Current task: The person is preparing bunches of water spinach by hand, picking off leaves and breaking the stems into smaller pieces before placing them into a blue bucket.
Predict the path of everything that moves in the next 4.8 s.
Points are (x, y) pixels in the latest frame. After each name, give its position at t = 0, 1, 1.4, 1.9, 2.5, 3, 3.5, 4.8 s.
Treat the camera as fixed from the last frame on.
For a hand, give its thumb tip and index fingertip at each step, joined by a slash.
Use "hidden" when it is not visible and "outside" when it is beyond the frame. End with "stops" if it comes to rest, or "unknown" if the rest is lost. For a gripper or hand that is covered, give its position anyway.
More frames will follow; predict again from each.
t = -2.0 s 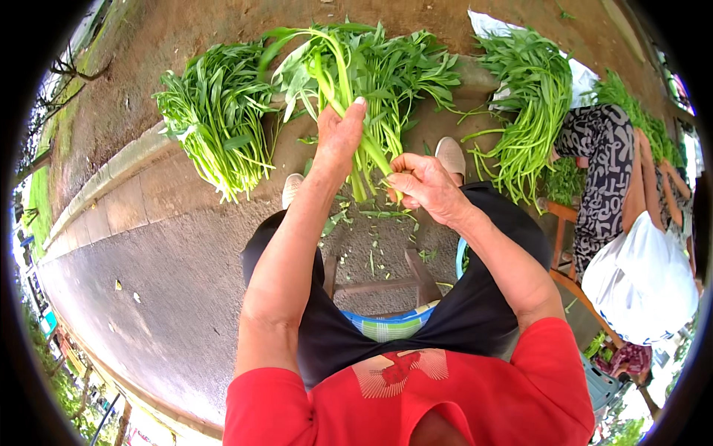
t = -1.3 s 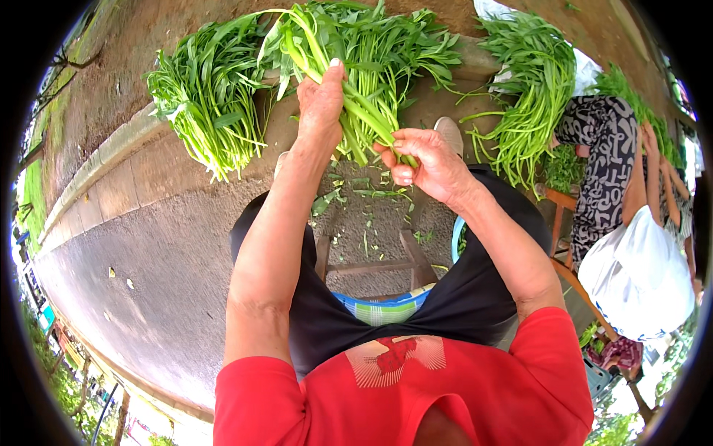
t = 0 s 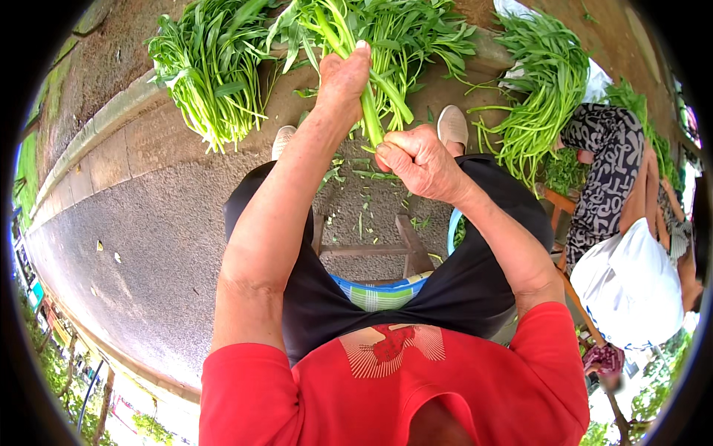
bunch of water spinach: (348, 56) (341, 51) (348, 39) (357, 48) (359, 38) (370, 71) (380, 78) (355, 85)
left hand: (364, 42)/(371, 62) (352, 26)/(361, 30) (368, 35)/(372, 22) (384, 82)/(381, 69) (383, 91)/(387, 65) (375, 126)/(359, 87) (385, 168)/(383, 116) (386, 138)/(380, 133)
right hand: (380, 156)/(395, 174) (410, 120)/(400, 130) (391, 137)/(389, 133) (424, 94)/(416, 100) (527, 195)/(522, 194) (528, 115)/(517, 112) (380, 100)/(379, 98) (415, 74)/(412, 48)

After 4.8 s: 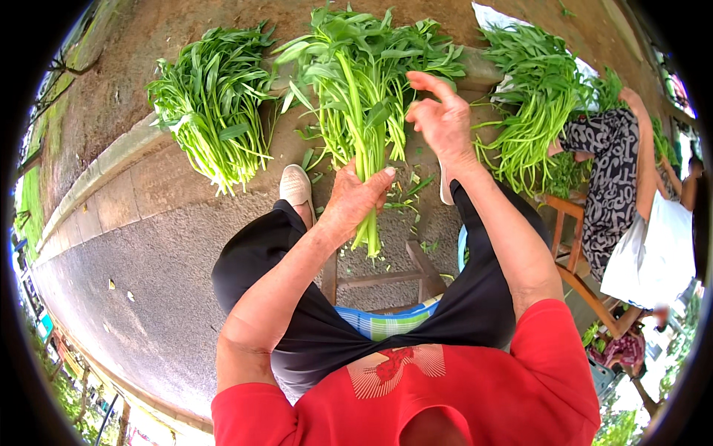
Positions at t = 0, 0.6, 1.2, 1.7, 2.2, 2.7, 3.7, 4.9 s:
bunch of water spinach: (359, 123) (354, 121) (365, 127) (370, 129) (375, 130) (381, 142) (368, 134) (360, 132)
left hand: (394, 173)/(387, 167) (389, 168)/(385, 159) (398, 184)/(388, 168) (393, 177)/(389, 170) (398, 200)/(393, 189) (397, 195)/(394, 196) (393, 192)/(390, 198) (383, 183)/(387, 194)
right hand: (415, 106)/(409, 80) (403, 132)/(396, 121) (401, 122)/(393, 106) (401, 128)/(399, 122) (390, 130)/(396, 112) (411, 100)/(409, 105) (414, 100)/(410, 95) (394, 127)/(388, 125)

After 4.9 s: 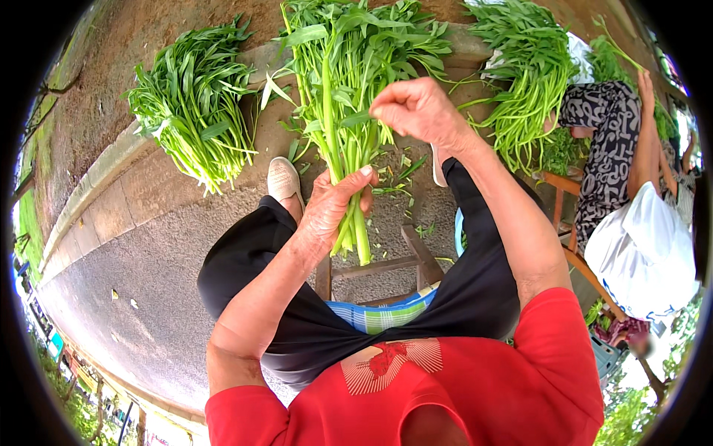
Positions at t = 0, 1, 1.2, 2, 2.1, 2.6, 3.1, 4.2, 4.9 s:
left hand: (369, 169)/(375, 180) (382, 181)/(377, 181) (385, 183)/(378, 183) (377, 174)/(371, 174) (375, 174)/(368, 172) (376, 179)/(370, 170) (380, 180)/(376, 166) (377, 180)/(373, 155) (377, 182)/(375, 164)
right hand: (378, 108)/(372, 107) (429, 60)/(425, 52) (417, 68)/(412, 60) (430, 67)/(425, 63) (428, 69)/(423, 64) (429, 89)/(418, 83) (431, 73)/(425, 73) (408, 92)/(404, 89) (438, 62)/(429, 59)

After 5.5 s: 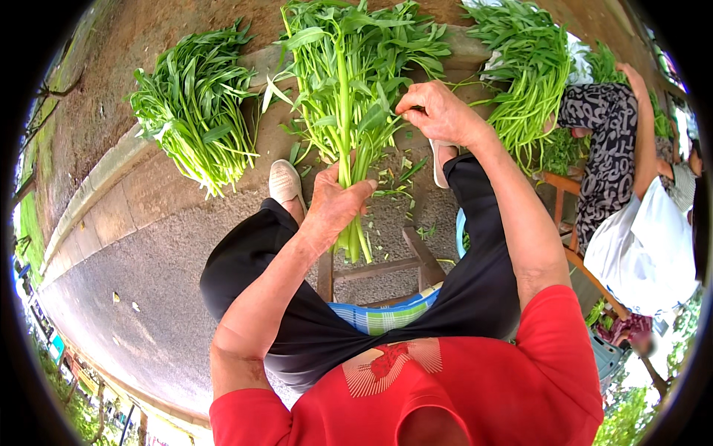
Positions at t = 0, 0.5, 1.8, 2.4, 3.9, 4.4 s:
left hand: (377, 182)/(374, 167) (376, 182)/(375, 173) (375, 180)/(369, 172) (372, 171)/(371, 158) (377, 171)/(375, 154) (376, 174)/(361, 134)
right hand: (408, 110)/(401, 108) (428, 73)/(415, 72) (419, 72)/(417, 82) (373, 125)/(376, 125) (415, 80)/(406, 81) (369, 115)/(379, 133)

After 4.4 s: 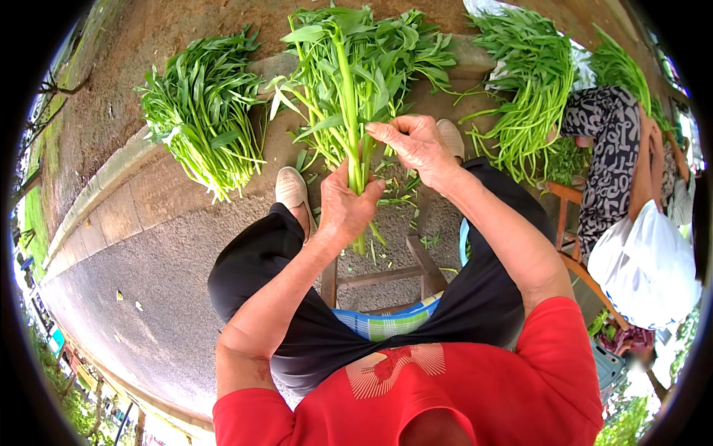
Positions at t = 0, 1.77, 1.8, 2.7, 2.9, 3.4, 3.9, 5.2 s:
bunch of water spinach: (355, 123) (342, 122) (342, 122) (352, 109) (343, 112) (369, 113) (351, 118) (350, 120)
left hand: (380, 185)/(366, 145) (364, 159)/(362, 138) (364, 159)/(363, 138) (372, 172)/(362, 134) (368, 170)/(359, 139) (378, 183)/(375, 151) (375, 163)/(369, 138) (377, 178)/(364, 141)
right hand: (374, 128)/(384, 145) (402, 127)/(389, 116) (401, 130)/(389, 119) (417, 114)/(416, 108) (426, 90)/(421, 89) (388, 126)/(388, 114) (433, 84)/(429, 84) (393, 133)/(388, 130)

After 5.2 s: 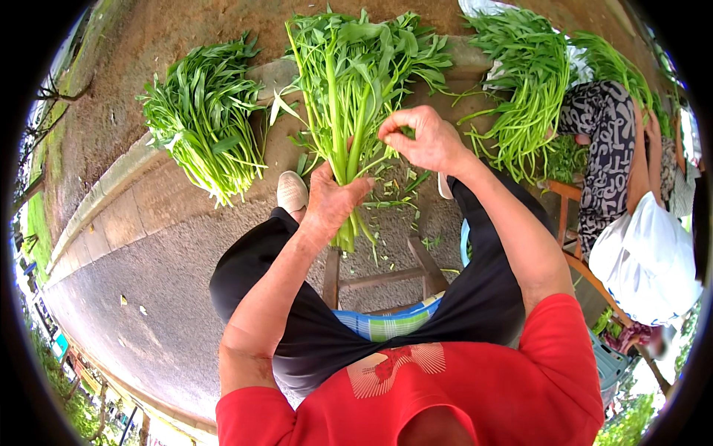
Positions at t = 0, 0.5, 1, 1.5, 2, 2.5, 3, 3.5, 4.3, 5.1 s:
bunch of water spinach: (345, 125) (347, 120) (341, 121) (343, 121) (342, 120) (347, 122) (351, 124) (354, 123) (360, 161) (422, 300)
left hand: (373, 181)/(360, 145) (369, 183)/(359, 145) (367, 179)/(356, 143) (372, 180)/(363, 150) (369, 179)/(352, 136) (375, 185)/(362, 162) (381, 186)/(366, 147) (391, 187)/(370, 132) (387, 227)/(360, 159) (422, 336)/(404, 300)
right hand: (387, 137)/(382, 134) (403, 147)/(404, 147) (393, 115)/(379, 114) (380, 153)/(368, 143) (386, 132)/(383, 132) (371, 144)/(367, 144) (363, 165)/(367, 173) (371, 183)/(364, 180) (566, 163)/(560, 159) (550, 217)/(557, 212)

